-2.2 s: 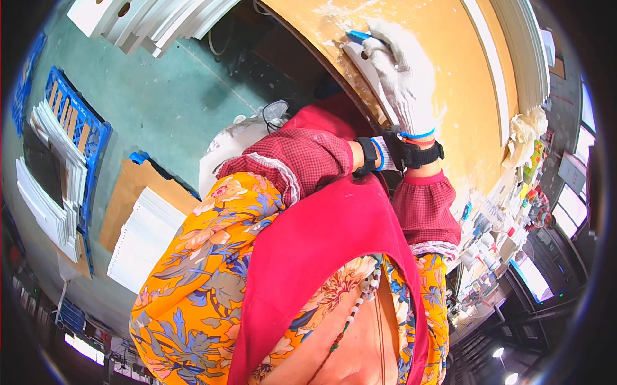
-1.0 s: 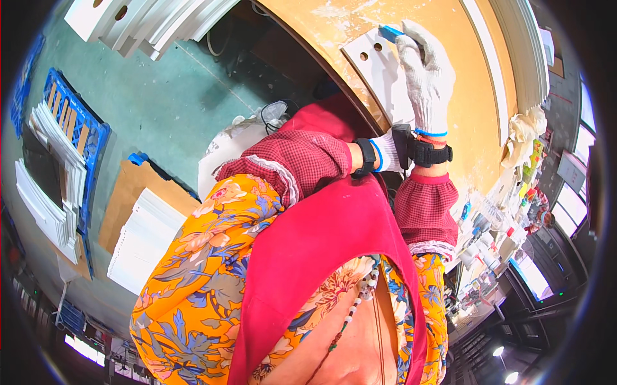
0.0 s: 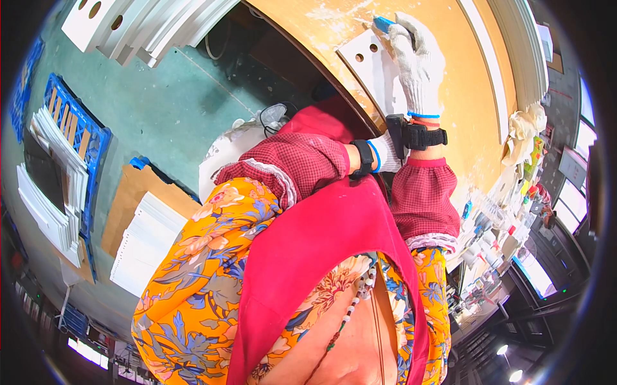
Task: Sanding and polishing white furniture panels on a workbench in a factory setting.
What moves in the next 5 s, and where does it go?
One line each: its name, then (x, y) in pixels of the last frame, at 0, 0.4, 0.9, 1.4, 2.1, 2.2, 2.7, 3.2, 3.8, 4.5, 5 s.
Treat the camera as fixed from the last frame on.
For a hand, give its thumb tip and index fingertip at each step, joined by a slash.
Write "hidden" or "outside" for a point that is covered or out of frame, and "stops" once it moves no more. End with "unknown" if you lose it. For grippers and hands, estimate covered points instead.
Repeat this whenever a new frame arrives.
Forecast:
blue sanding block: (384, 24) (384, 28) (353, 43) (364, 43) (490, 219) (481, 216) (455, 191) (443, 191) (429, 219) (431, 212) (426, 224)
long white panel with holes: (386, 89) (388, 91) (379, 100) (382, 97) (462, 91) (525, 86) hidden (78, 18) stops
long white panel with holes: (491, 58) (491, 58) (491, 58) (491, 58) (491, 58) (491, 58) (491, 58) (491, 58) (478, 60) (410, 122) (396, 136)
left hand: (410, 127)/(421, 124) (414, 127)/(424, 124) (409, 129)/(423, 126) (419, 146)/(430, 142) (446, 131)/(489, 99) (480, 82)/(507, 47) unknown
right hand: (396, 32)/(399, 19) (397, 36)/(400, 23) (369, 52)/(368, 32) (378, 54)/(379, 32) (494, 237)/(500, 212) (488, 229)/(491, 206) (460, 202)/(463, 186) (450, 199)/(451, 184) (433, 224)/(435, 216) (439, 218)/(437, 204) (435, 232)/(433, 217)

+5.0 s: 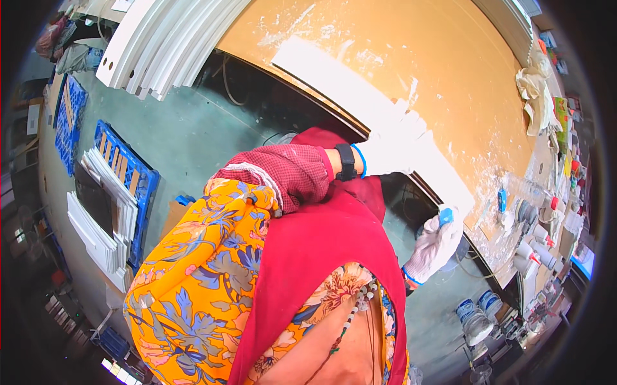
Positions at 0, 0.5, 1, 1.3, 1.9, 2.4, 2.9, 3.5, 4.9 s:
blue sanding block: (445, 217) (344, 45) (318, 32) (319, 30) (312, 32) (311, 33) (312, 33) (311, 30) (285, 53)
long white panel with holes: (390, 130) (378, 105) (364, 91) (364, 92) (366, 93) (363, 94) (363, 94) (362, 93) (351, 98)
left hand: (412, 159)/(423, 137) (426, 143)/(436, 144) (421, 151)/(432, 153) (423, 156)/(434, 158) (422, 159)/(432, 161) (421, 160)/(431, 162) (420, 160)/(429, 162) (419, 159)/(427, 160) (448, 195)/(448, 184)
right hand: (456, 222)/(453, 208) (355, 48)/(357, 35) (326, 32)/(329, 21) (327, 33)/(328, 20) (320, 27)/(319, 18) (319, 32)/(319, 24) (322, 29)/(320, 21) (323, 27)/(322, 19) (289, 53)/(293, 48)

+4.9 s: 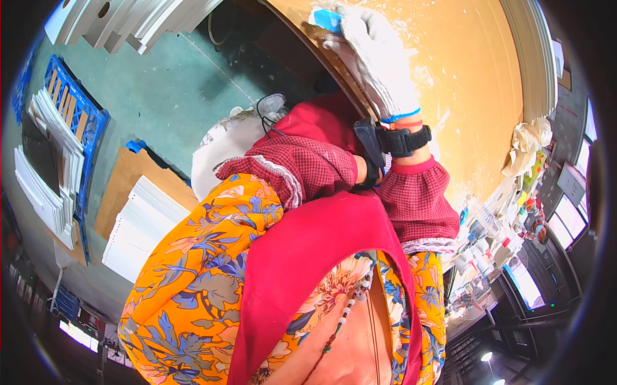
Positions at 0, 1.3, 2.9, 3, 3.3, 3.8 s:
blue sanding block: (328, 20) (450, 141) (420, 228) (420, 228) (427, 231) (445, 220)
long white panel with holes: (362, 82) (397, 123) (411, 160) (412, 160) (410, 156) (411, 153)
left hand: (428, 210)/(430, 199) (435, 179)/(439, 169) unknown
right hand: (337, 24)/(338, 16) (458, 147)/(454, 128) (416, 233)/(423, 236) (416, 233)/(423, 236) (424, 236)/(428, 236) (446, 228)/(451, 224)

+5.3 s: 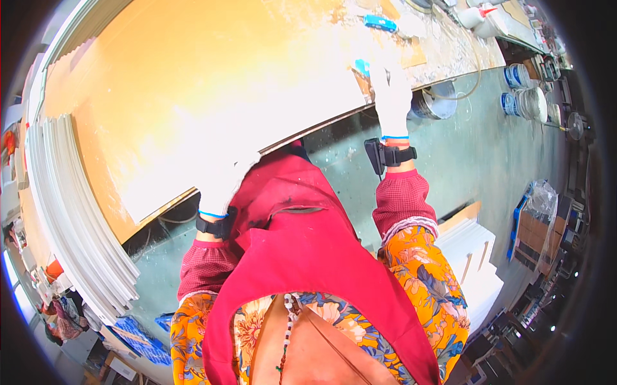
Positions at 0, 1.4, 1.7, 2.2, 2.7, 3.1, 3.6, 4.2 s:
blue sanding block: (362, 67) (360, 70) (361, 71) (362, 63) (358, 54) (340, 39) (333, 34) (333, 34)
long white panel with holes: (241, 133) (240, 135) (240, 135) (241, 139) (229, 139) (207, 138) stops
left hand: (258, 159)/(242, 140) (257, 156)/(230, 123) (257, 156)/(231, 123) (257, 157)/(225, 126) (252, 156)/(220, 121) (241, 149)/(208, 117) stops
right hand: (373, 66)/(379, 60) (372, 71)/(377, 60) (371, 71)/(375, 63) (373, 65)/(376, 56) (369, 57)/(372, 49) (356, 30)/(361, 26) (367, 39)/(370, 41) (378, 31)/(384, 37)

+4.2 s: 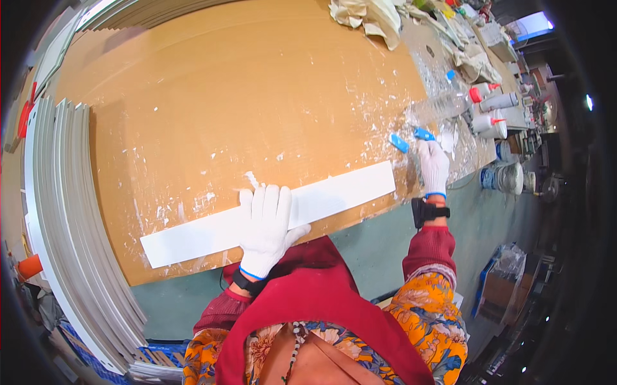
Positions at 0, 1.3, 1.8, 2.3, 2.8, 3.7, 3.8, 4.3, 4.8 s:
long white panel with holes: (272, 214) (244, 208) (250, 191) (268, 196) (279, 191) (189, 175) (189, 176) (263, 181) (272, 193)
cream wiping cloth: (367, 16) (263, 109) (188, 168) (165, 222) (167, 215) (178, 196) (175, 199) (195, 142) (246, 95)
left hand: (302, 229)/(284, 194) (320, 225)/(296, 188) (307, 201)/(290, 179) (308, 203)/(303, 200) (318, 204)/(316, 193) (329, 193)/(328, 182) (328, 197)/(327, 187) (318, 196)/(304, 183) (317, 196)/(304, 179)
right hand: (422, 141)/(422, 145) (271, 121)/(261, 116) (190, 184)/(180, 179) (170, 245)/(160, 248) (184, 248)/(159, 256) (188, 252)/(165, 252) (184, 258)/(161, 259) (199, 187)/(170, 184) (281, 21)/(285, 9)

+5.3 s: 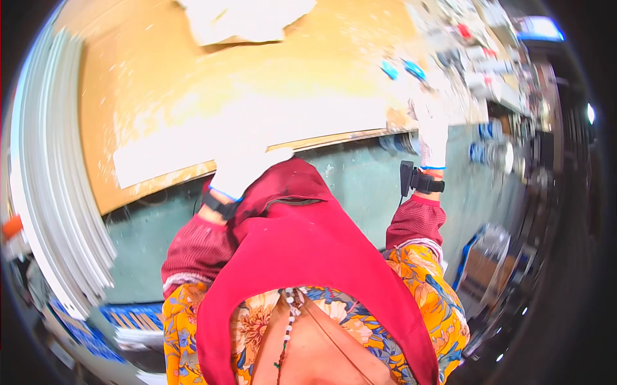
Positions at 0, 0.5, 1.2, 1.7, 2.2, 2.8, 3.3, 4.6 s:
blue sanding block: (389, 69) (389, 69) (430, 100) (420, 119) (405, 124) (395, 124) stops
long white panel with holes: (251, 127) (261, 134) (266, 107) (268, 93) (271, 107) (274, 114) stops
left hand: (288, 151)/(273, 124) (260, 159)/(257, 117) (257, 120)/(243, 98) (268, 107)/(258, 64) (265, 132)/(258, 85) (267, 138)/(257, 91) (266, 136)/(263, 90) (271, 135)/(263, 90)
right hand: (414, 102)/(414, 96) (396, 82)/(406, 68) (413, 106)/(418, 92) (403, 126)/(410, 111) (399, 131)/(403, 121) (391, 133)/(397, 121) (391, 132)/(394, 120) (389, 135)/(395, 125)

